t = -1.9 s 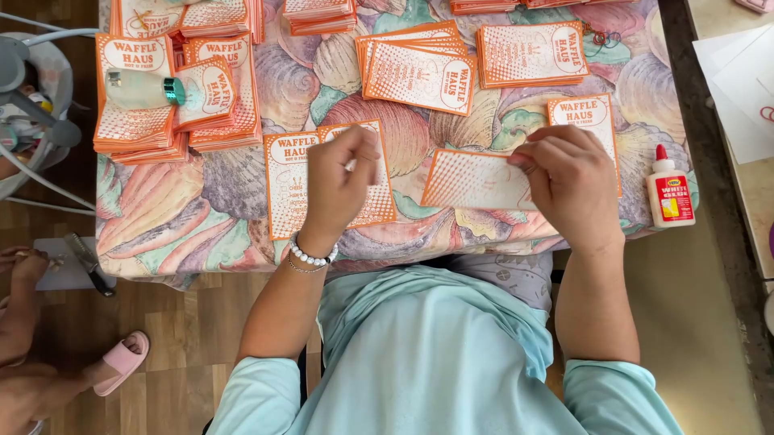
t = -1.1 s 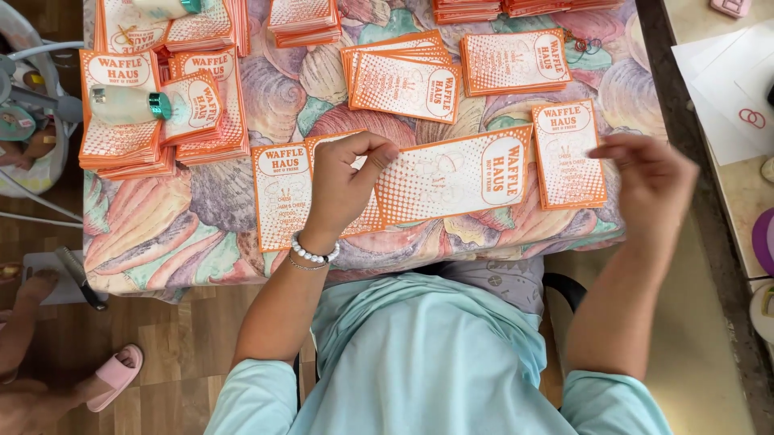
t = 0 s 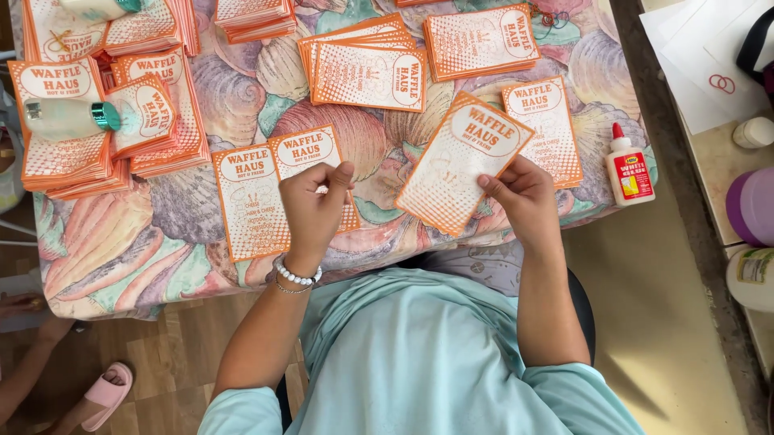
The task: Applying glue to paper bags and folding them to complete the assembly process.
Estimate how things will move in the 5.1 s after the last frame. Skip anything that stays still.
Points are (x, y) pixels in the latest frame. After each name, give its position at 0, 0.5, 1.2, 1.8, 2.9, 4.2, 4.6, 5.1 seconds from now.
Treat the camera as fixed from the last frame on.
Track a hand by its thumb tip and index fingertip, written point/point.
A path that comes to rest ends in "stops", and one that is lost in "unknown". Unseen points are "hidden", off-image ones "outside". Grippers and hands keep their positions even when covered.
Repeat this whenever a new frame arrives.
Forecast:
orange and white Waffle Haus paper bag: (466, 163) (577, 118) (544, 135) stops
orange and white Waffle Haus paper bag: (314, 179) (314, 179) (308, 182) (405, 184) (430, 168) (415, 168) stops
white glue bottle with red cap: (629, 172) (629, 172) (629, 172) (629, 172) (629, 172) (433, 199) stops
left hand: (350, 159)/(351, 188) (340, 223)/(326, 230) (330, 237)/(333, 217) (413, 232)/(421, 219) (406, 274)/(395, 220) (396, 276)/(394, 225) stops
right hand: (475, 177)/(480, 163) (570, 129)/(563, 136) (493, 162)/(490, 180) (444, 192)/(451, 164) (518, 169)/(510, 166) (410, 212)/(435, 185) (419, 207)/(441, 194) (415, 205)/(435, 199)

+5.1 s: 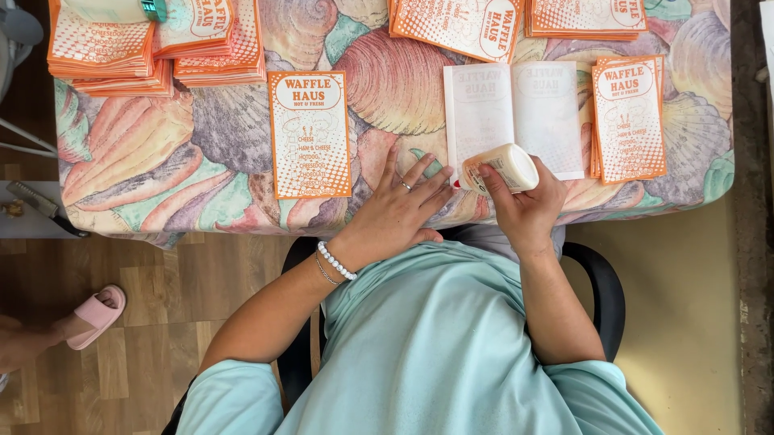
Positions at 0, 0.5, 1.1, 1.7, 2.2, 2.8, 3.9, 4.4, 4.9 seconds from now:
orange and white Waffle Haus paper bag: (513, 123) (514, 124) (513, 124) (514, 122) (512, 123) (507, 117) (501, 115) (507, 106) (524, 128)
white glue bottle with red cap: (499, 170) (517, 169) (579, 168) (640, 166) (623, 159) (508, 133) (497, 21) (667, 78) (721, 187)
left hand: (446, 241)/(454, 188) (446, 242)/(452, 190) (441, 241)/(453, 190) (438, 244)/(451, 189) (439, 240)/(451, 187) (444, 231)/(447, 186) (439, 238)/(446, 183) (483, 134)/(458, 143) (506, 104)/(542, 62)
right hand: (481, 169)/(504, 166) (501, 165)/(521, 164) (570, 156)/(584, 164) (639, 152)/(656, 157) (624, 145)/(624, 160) (493, 126)/(509, 122) (479, 2)/(499, 19) (689, 71)/(686, 58) (746, 186)/(757, 195)

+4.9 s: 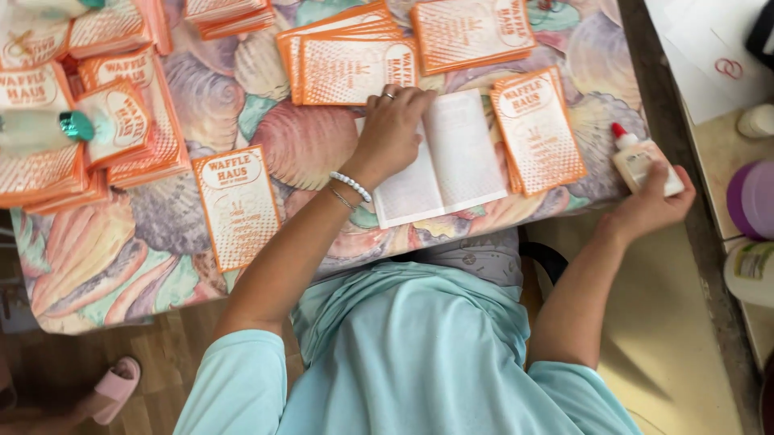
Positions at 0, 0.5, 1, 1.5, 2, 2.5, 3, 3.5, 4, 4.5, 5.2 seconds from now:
orange and white Waffle Haus paper bag: (432, 158) (423, 176) (414, 244) (399, 243) (437, 214) (441, 243) (430, 246) (421, 273) (373, 269) (379, 259) (386, 236)
white glue bottle with red cap: (645, 166) (621, 155) (622, 161) stops
left hand: (414, 137)/(434, 95) (421, 149)/(417, 128) (374, 205)/(387, 216) (388, 255)/(382, 206) (393, 234)/(390, 230) (419, 224)/(414, 218) (412, 241)/(408, 237) (409, 262)/(412, 265) (336, 252)/(334, 252) (353, 262)/(351, 264) (326, 254)/(330, 232)
right hand: (662, 163)/(676, 169) (652, 160)/(650, 163) (511, 179)/(513, 159) (418, 233)/(401, 184) (468, 196)/(507, 148) (452, 234)/(500, 177) (458, 237)/(509, 189) (425, 269)/(430, 244) (511, 206)/(487, 199) (412, 242)/(456, 167) (431, 220)/(435, 217)

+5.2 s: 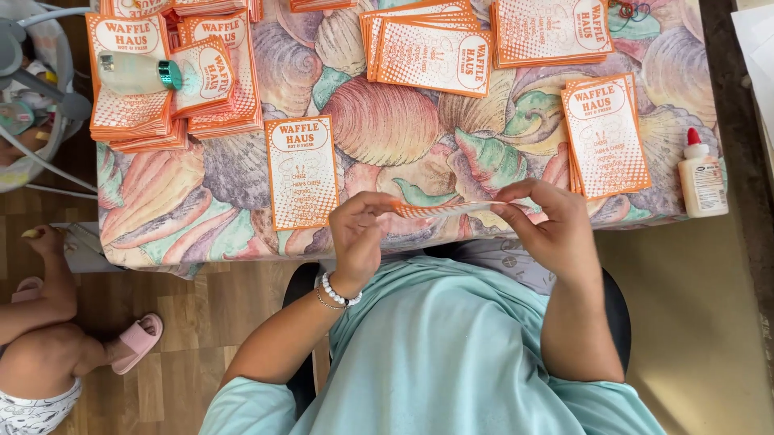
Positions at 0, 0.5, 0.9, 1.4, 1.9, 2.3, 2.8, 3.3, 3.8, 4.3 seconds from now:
orange and white Waffle Haus paper bag: (453, 209) (494, 214) (510, 220) (512, 223) (510, 225) (509, 223) (503, 229) (444, 213) (435, 210) (444, 210)
left hand: (388, 220)/(396, 200) (457, 207)/(456, 206) (438, 198)/(440, 182) (434, 201)/(432, 198) (427, 200)/(427, 196) (429, 201)/(427, 196) (428, 206)/(425, 205) (439, 206)/(439, 207) (361, 175)/(363, 174) (396, 209)/(403, 200)
right hand: (496, 205)/(501, 203) (521, 214)/(524, 202) (575, 211)/(616, 185) (598, 224)/(640, 183) (603, 209)/(643, 185) (594, 201)/(641, 171) (592, 195)/(640, 170) (451, 206)/(453, 207) (668, 166)/(651, 170) (462, 186)/(472, 189)

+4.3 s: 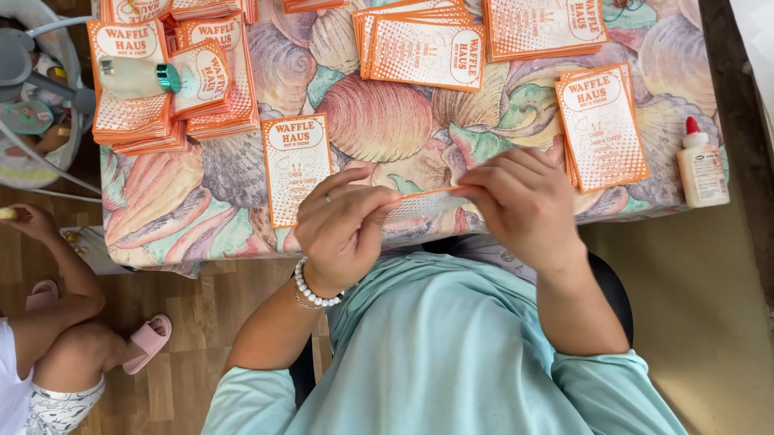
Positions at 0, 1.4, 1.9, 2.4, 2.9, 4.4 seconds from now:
orange and white Waffle Haus paper bag: (435, 203) (461, 218) (435, 224) (461, 196) (450, 205) (436, 203)
left hand: (386, 202)/(394, 194) (373, 197)/(372, 196) (421, 195)/(420, 197) (400, 188)/(400, 186) (375, 182)/(374, 181) (392, 184)/(393, 188)
right hand: (454, 179)/(465, 183) (549, 175)/(576, 145) (437, 189)/(435, 192) (556, 170)/(552, 183) (525, 178)/(562, 142) (637, 144)/(627, 155)

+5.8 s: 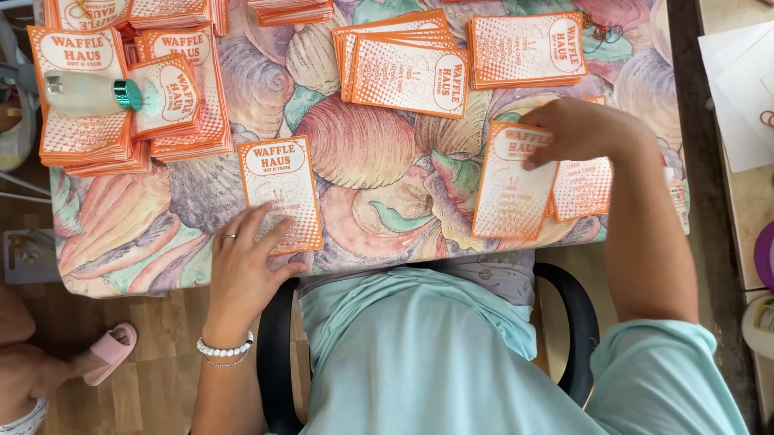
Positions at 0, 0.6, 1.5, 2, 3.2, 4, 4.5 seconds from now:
orange and white Waffle Haus paper bag: (515, 181) (619, 131) (574, 153) stops
orange and white Waffle Haus paper bag: (279, 196) (291, 188) (446, 193) (456, 187) (448, 181) (450, 178) (449, 172)
white glue bottle with red cap: (666, 205) (666, 205) (680, 198) (510, 221) (493, 209) (539, 222) (445, 237)
left hand: (306, 266)/(290, 220) (304, 241)/(302, 241) (441, 246)/(423, 243) (426, 207)/(425, 207) (415, 268)/(405, 230) (410, 269)/(411, 237) (414, 281)/(419, 245)
right hand: (526, 166)/(523, 133) (646, 115)/(653, 92) (679, 202)/(692, 177) (486, 217)/(527, 190) (486, 224)/(507, 190) (551, 225)/(589, 203) (449, 239)/(470, 210)

